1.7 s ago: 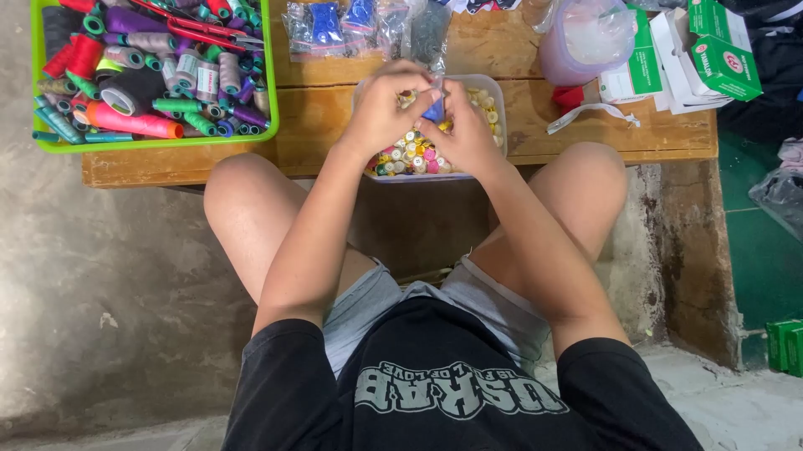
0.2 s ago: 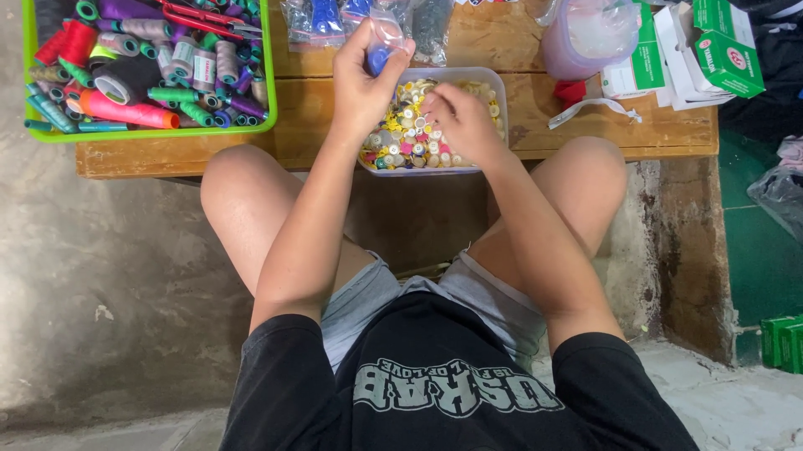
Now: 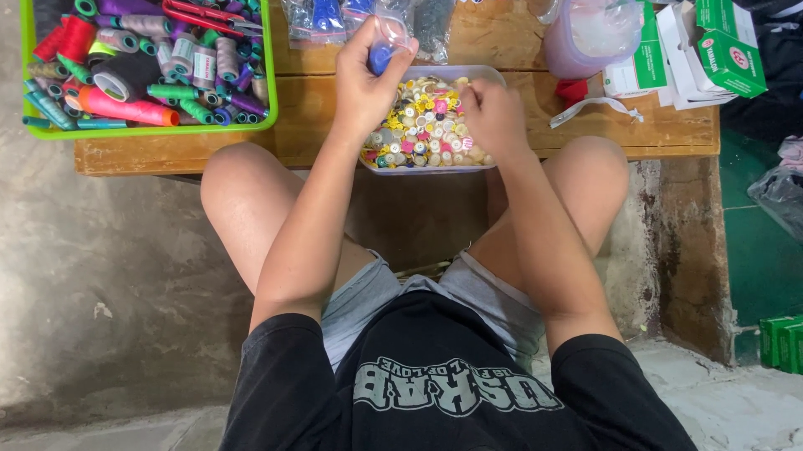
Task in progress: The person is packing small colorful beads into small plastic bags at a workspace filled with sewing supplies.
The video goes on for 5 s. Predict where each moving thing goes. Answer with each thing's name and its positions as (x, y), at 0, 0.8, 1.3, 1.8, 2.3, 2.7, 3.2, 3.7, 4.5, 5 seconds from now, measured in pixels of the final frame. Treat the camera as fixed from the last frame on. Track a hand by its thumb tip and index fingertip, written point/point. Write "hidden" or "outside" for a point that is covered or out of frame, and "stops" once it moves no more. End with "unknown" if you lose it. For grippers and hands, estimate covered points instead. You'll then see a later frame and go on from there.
small clear plastic bag of blue beads: (384, 49) (390, 49) (396, 52) (387, 47) (388, 47) (385, 45) (386, 44) (392, 48) (398, 57) (406, 60)
left hand: (414, 43)/(405, 50) (420, 48)/(404, 42) (426, 50)/(412, 46) (413, 44)/(406, 35) (415, 45)/(405, 38) (411, 43)/(403, 38) (414, 42)/(404, 38) (417, 47)/(407, 43) (427, 54)/(414, 55) (433, 62)/(421, 57)
right hand: (459, 87)/(472, 115) (465, 96)/(465, 84) (424, 126)/(416, 104) (467, 92)/(469, 74) (422, 130)/(414, 112) (432, 101)/(424, 100) (427, 143)/(431, 113) (429, 98)/(421, 78) (413, 119)/(398, 110) (469, 107)/(455, 114)

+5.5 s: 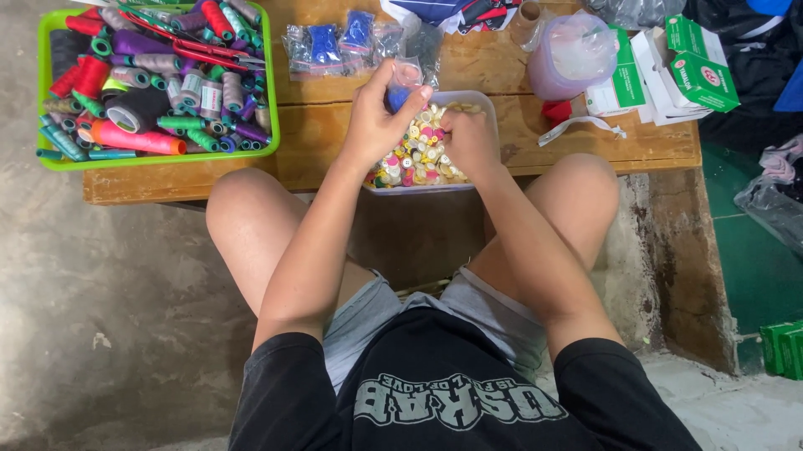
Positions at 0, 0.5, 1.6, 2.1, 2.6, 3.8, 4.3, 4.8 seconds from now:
small clear plastic bag of blue beads: (401, 89) (403, 90) (415, 58) (418, 76) (438, 80) (526, 74) (524, 88) (515, 109)
left hand: (427, 90)/(414, 86) (427, 91)/(415, 89) (449, 66)/(437, 47) (427, 74)/(432, 56) (443, 67)/(436, 64) (444, 150)/(457, 137) (434, 142)/(448, 140) (428, 155)/(439, 139)
right hand: (456, 132)/(451, 140) (448, 126)/(439, 124) (433, 36)/(432, 20) (472, 26)/(454, 33) (434, 109)/(432, 88) (499, 66)/(510, 62) (499, 82)/(509, 79) (490, 109)/(499, 99)

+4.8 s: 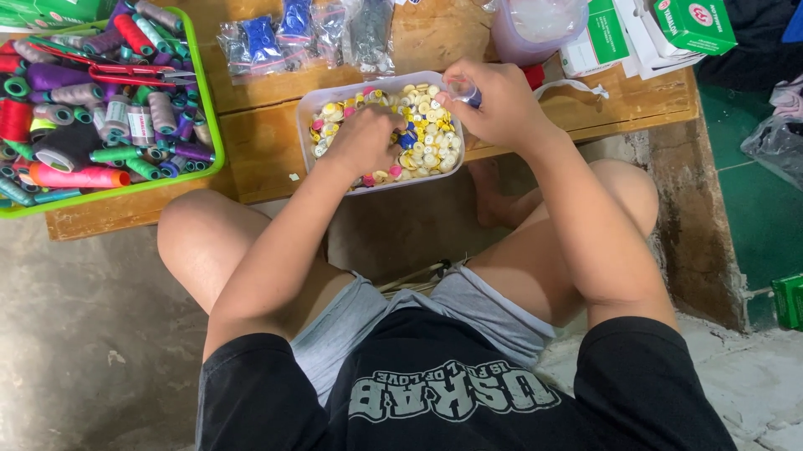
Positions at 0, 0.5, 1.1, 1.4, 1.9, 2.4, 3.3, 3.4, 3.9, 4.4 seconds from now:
small clear plastic bag of blue beads: (468, 94) (467, 88) (442, 90) (408, 100) (389, 114) (363, 100) (365, 95) (366, 97) (366, 97) (358, 96)
small blue bead: hidden hidden hidden hidden hidden hidden (410, 62) (401, 67) (382, 78) (363, 89)
left hand: (391, 149)/(401, 129) (399, 145)/(417, 128) (398, 94)/(401, 87) (394, 98)/(395, 95) (382, 100)/(380, 102) (368, 81)/(362, 88) (379, 95)/(366, 89) (380, 97)/(369, 88) (376, 101)/(358, 88) (367, 92)/(364, 84)
right hand: (440, 98)/(450, 85) (444, 71)/(454, 74) (419, 97)/(425, 83) (392, 111)/(403, 102) (376, 145)/(392, 109) (410, 141)/(427, 144) (411, 64)/(415, 70) (403, 71)/(405, 73) (386, 76)/(382, 73) (416, 143)/(417, 145)

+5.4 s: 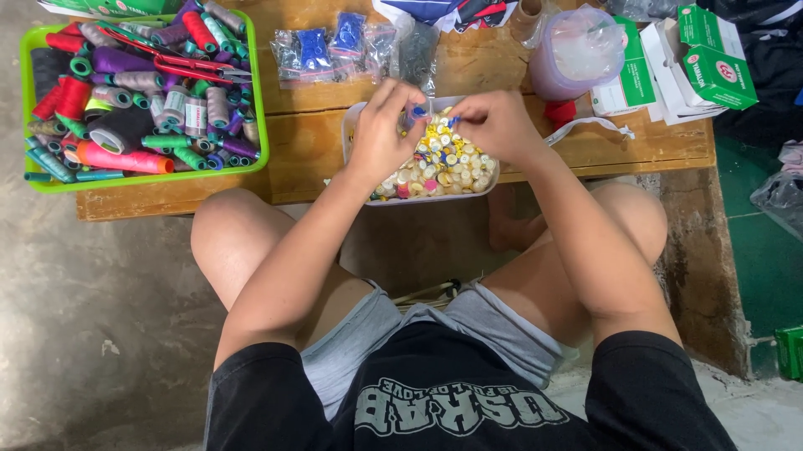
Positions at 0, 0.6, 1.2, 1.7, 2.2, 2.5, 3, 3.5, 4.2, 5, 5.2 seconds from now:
small clear plastic bag of blue beads: (413, 116) (418, 117) (428, 118) (429, 113) (461, 91) (473, 87) (475, 85) (462, 106) (503, 73) (489, 132) (463, 142)
small blue bead: (453, 121) (447, 94) hidden hidden hidden hidden hidden hidden hidden hidden hidden
left hand: (420, 116)/(420, 107) (428, 129)/(418, 101) (430, 108)/(422, 117) (429, 109)/(416, 120) (430, 112)/(399, 146) (443, 129)/(436, 156) (464, 156)/(450, 172) (465, 214)/(481, 179) (399, 141)/(410, 141) (431, 141)/(446, 145) (448, 107)/(454, 117)
right hand: (455, 125)/(446, 122) (437, 99)/(452, 93) (430, 142)/(421, 86) (418, 139)/(432, 120) (435, 100)/(447, 96) (454, 81)/(460, 91) (458, 75)/(460, 79) (451, 91)/(449, 99) (478, 83)/(475, 77) (480, 150)/(478, 147) (455, 147)/(437, 134)

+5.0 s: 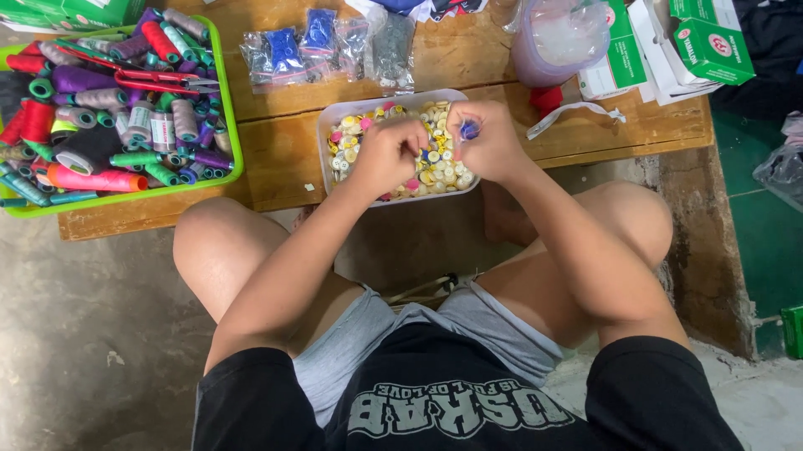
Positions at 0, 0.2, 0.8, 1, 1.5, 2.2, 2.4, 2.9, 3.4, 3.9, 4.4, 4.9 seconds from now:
small clear plastic bag of blue beads: (468, 129) (440, 142) (407, 201) (406, 167) (410, 156) (404, 148) (402, 144) (395, 120) (409, 110) (491, 78) (503, 84) (490, 80)
left hand: (410, 140)/(424, 145) (421, 106)/(431, 114) (453, 157)/(451, 158) (436, 109)/(427, 111) (439, 187)/(436, 134) (419, 142)/(424, 145) (416, 135)/(424, 135) (393, 113)/(404, 112) (375, 93)/(378, 114) (410, 154)/(431, 149) (422, 161)/(427, 156) (406, 133)/(432, 123)
right hand: (460, 148)/(456, 145) (433, 146)/(412, 135) (420, 194)/(412, 191) (408, 167)/(398, 148) (457, 124)/(452, 102) (438, 89)/(428, 117) (449, 105)/(421, 93) (454, 107)/(420, 79) (408, 119)/(393, 85) (473, 42)/(474, 28) (474, 69)/(476, 51) (462, 66)/(463, 53)

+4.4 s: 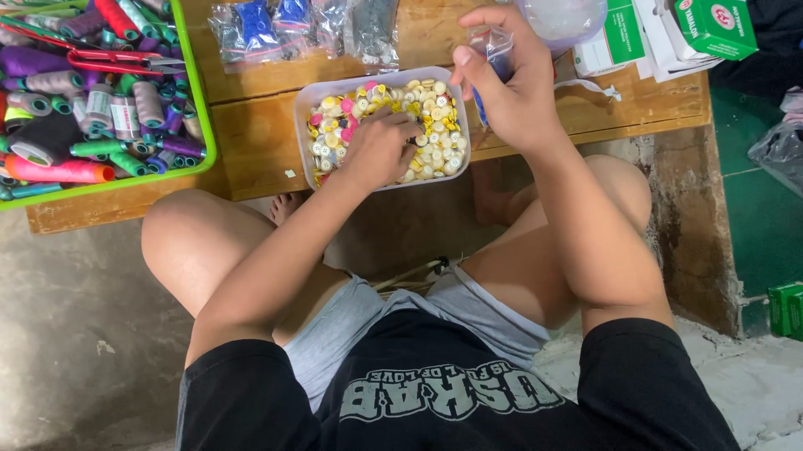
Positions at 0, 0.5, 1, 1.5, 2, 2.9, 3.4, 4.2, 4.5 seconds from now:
small clear plastic bag of blue beads: (491, 65) (477, 60) (455, 68) (421, 78) (389, 82) (375, 93) (365, 96) (392, 95) (334, 82)
left hand: (409, 146)/(415, 140) (391, 116)/(418, 105) (406, 125)/(411, 121) (387, 100)/(402, 101) (348, 73)/(354, 68) (363, 86)/(361, 80) (373, 90)/(365, 77) (386, 106)/(392, 59) (342, 78)/(346, 54)
right hand: (458, 48)/(461, 28) (446, 44)/(448, 29) (421, 64)/(424, 50) (394, 85)/(398, 52) (372, 90)/(369, 55) (374, 100)/(361, 46) (361, 104)/(354, 92) (390, 127)/(373, 2) (385, 142)/(398, 28)

